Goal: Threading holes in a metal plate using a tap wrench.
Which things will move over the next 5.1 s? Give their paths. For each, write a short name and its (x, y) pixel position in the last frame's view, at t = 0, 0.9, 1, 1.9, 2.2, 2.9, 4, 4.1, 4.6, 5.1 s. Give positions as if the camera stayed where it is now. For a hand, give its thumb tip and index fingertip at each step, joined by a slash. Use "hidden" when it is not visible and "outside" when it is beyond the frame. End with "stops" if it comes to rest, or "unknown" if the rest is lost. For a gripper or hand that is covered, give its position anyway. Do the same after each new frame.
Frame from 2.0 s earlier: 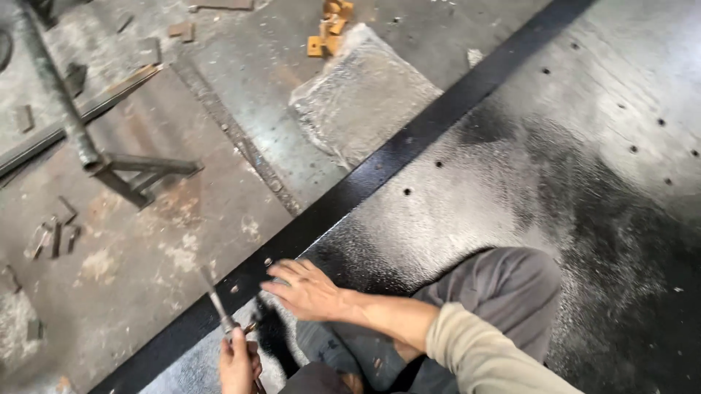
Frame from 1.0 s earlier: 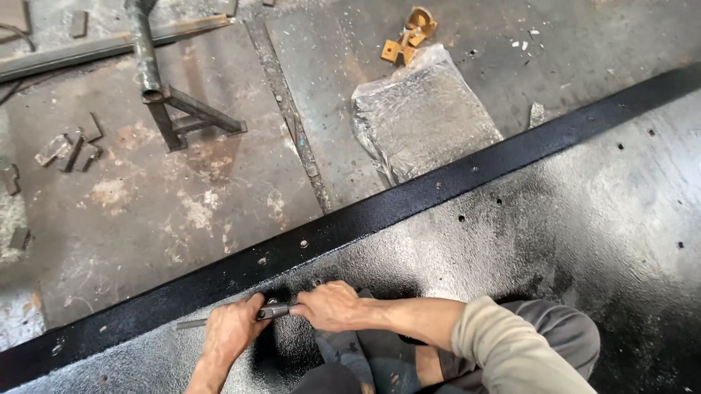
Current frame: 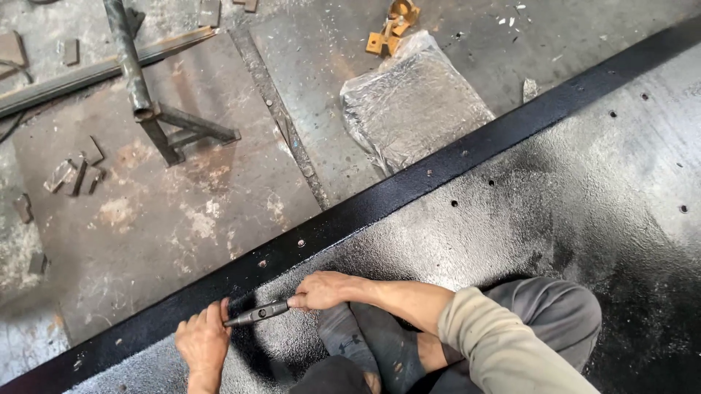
steel tap wrench with gold tap: (262, 313) (266, 312) (263, 313) (266, 308) (274, 305) (263, 297) (230, 288) (239, 287) (257, 282) (335, 283)
left hand: (228, 302)/(217, 315) (229, 300)/(223, 299) (233, 312)/(234, 300) (226, 301)/(221, 297) (271, 321)/(261, 281) (245, 290)/(259, 285) (222, 278)/(242, 280) (220, 285)/(241, 281) (256, 269)/(267, 273) (342, 274)/(347, 280)
right hand: (290, 304)/(309, 310) (293, 308)/(309, 315) (294, 308)/(311, 313) (295, 299)/(308, 295) (340, 309)/(338, 287) (347, 309)/(343, 298) (337, 305)/(332, 297) (337, 306)/(332, 298) (337, 317)/(336, 305) (356, 310)/(363, 271)

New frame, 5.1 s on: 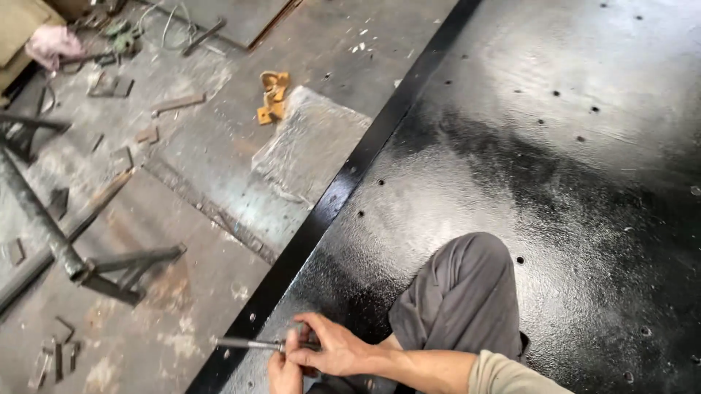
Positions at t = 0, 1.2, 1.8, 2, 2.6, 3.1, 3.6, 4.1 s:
steel tap wrench with gold tap: (284, 346) (357, 302) (358, 302) (357, 302) (355, 302) (359, 303) stops
left hand: (297, 335)/(308, 338) (313, 324)/(309, 316) (297, 325)/(298, 314) (293, 321)/(294, 310) (279, 325)/(281, 316) (302, 320)/(293, 307) (318, 314)/(315, 306) (302, 309)/(298, 297)
right hand: (294, 359)/(296, 322) (342, 308)/(342, 307) (340, 301)/(339, 305) (340, 300)/(340, 304) (338, 298)/(341, 304) (341, 305)/(341, 308) stops

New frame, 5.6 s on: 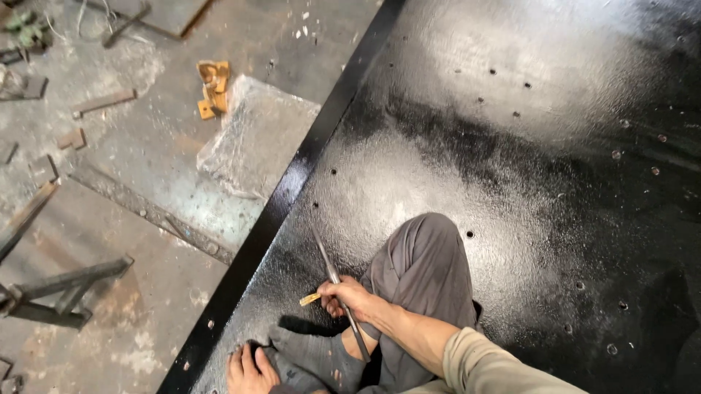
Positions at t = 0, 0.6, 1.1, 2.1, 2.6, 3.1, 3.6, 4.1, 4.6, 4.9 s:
steel tap wrench with gold tap: (338, 288) (323, 276) (315, 250) (315, 191) (313, 193) (312, 194) (342, 223) (317, 233) (302, 234) (297, 237)
left hand: (256, 353)/(243, 348) (247, 346)/(241, 346) (266, 342)/(254, 333) (281, 386)/(275, 375) (282, 392)/(275, 380) outside/(257, 387) (255, 362)/(232, 358) (251, 367)/(229, 365) (238, 385)/(217, 385) (237, 393)/(216, 390)
right hand: (321, 290)/(322, 294) (304, 284)/(305, 285) (292, 265)/(293, 258) (317, 200)/(313, 197) unknown

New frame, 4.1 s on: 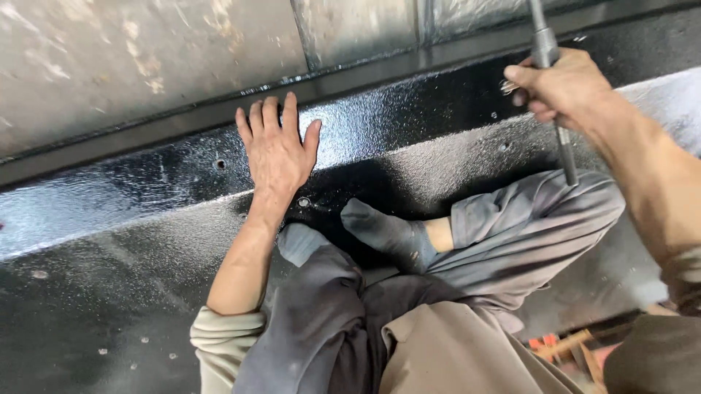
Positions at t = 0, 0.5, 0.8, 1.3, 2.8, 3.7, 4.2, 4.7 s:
steel tap wrench with gold tap: (548, 60) (543, 40) (519, 31) (509, 70) (510, 64) (531, 49) (507, 58) (488, 56)
left hand: (318, 124)/(289, 94) (288, 127)/(260, 103) (279, 133)/(252, 105) (284, 141)/(261, 115) (283, 135)/(266, 116) (283, 133)/(267, 113) (279, 136)/(264, 118) (273, 139)/(260, 121)
right hand: (512, 74)/(519, 84) (518, 29)/outside (519, 32)/(488, 12) (526, 81)/(496, 68) (518, 48)/(510, 21) (429, 99)/(432, 88) (573, 115)/(574, 93) outside

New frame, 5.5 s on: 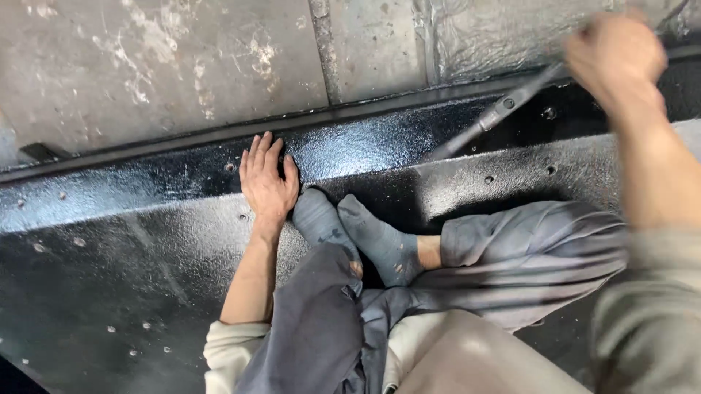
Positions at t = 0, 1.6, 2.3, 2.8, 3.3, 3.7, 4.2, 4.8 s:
steel tap wrench with gold tap: (508, 104) (480, 121) (492, 109) (472, 97) (486, 85) (483, 84) (475, 77) (462, 96)
left hand: (286, 157)/(278, 140) (288, 167)/(278, 150) (300, 148)/(288, 130) (296, 148)/(286, 133) (292, 142)/(281, 128) (283, 140)/(275, 126) (281, 131)/(271, 118) (282, 139)/(272, 126)
right hand: (573, 41)/(589, 46) (512, 53)/(516, 46) (517, 161)/(511, 158) (414, 67)/(410, 66) (492, 63)/(516, 70) (418, 148)/(435, 144) (402, 85)/(430, 82) (452, 109)/(436, 112)

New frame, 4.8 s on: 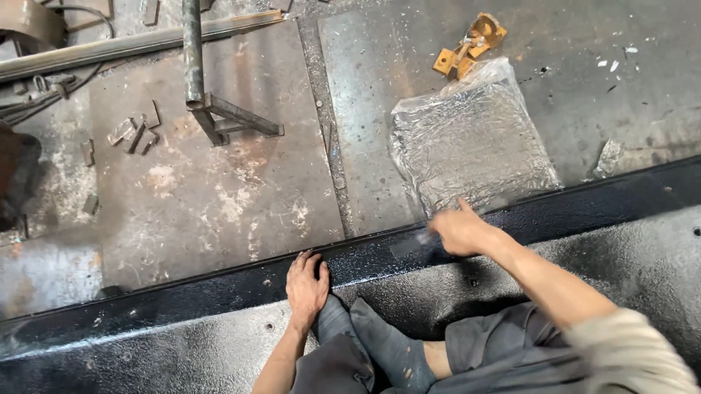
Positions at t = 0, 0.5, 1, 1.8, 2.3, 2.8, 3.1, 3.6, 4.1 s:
steel tap wrench with gold tap: (456, 227) (473, 217) (476, 226) (476, 222) (457, 233) (482, 227) (524, 215) (535, 224) (533, 224)
left hand: (324, 264)/(318, 255) (334, 264)/(327, 256) (334, 266)/(327, 257) (334, 268)/(328, 259) (335, 270)/(328, 260) stops
right hand: (449, 236)/(439, 239) (463, 207)/(485, 208) (479, 242)/(475, 219) (471, 231)/(472, 212) (461, 243)/(453, 240) (479, 242)/(477, 221) (514, 233)/(526, 224) (529, 240)/(539, 230) (531, 240)/(540, 229)

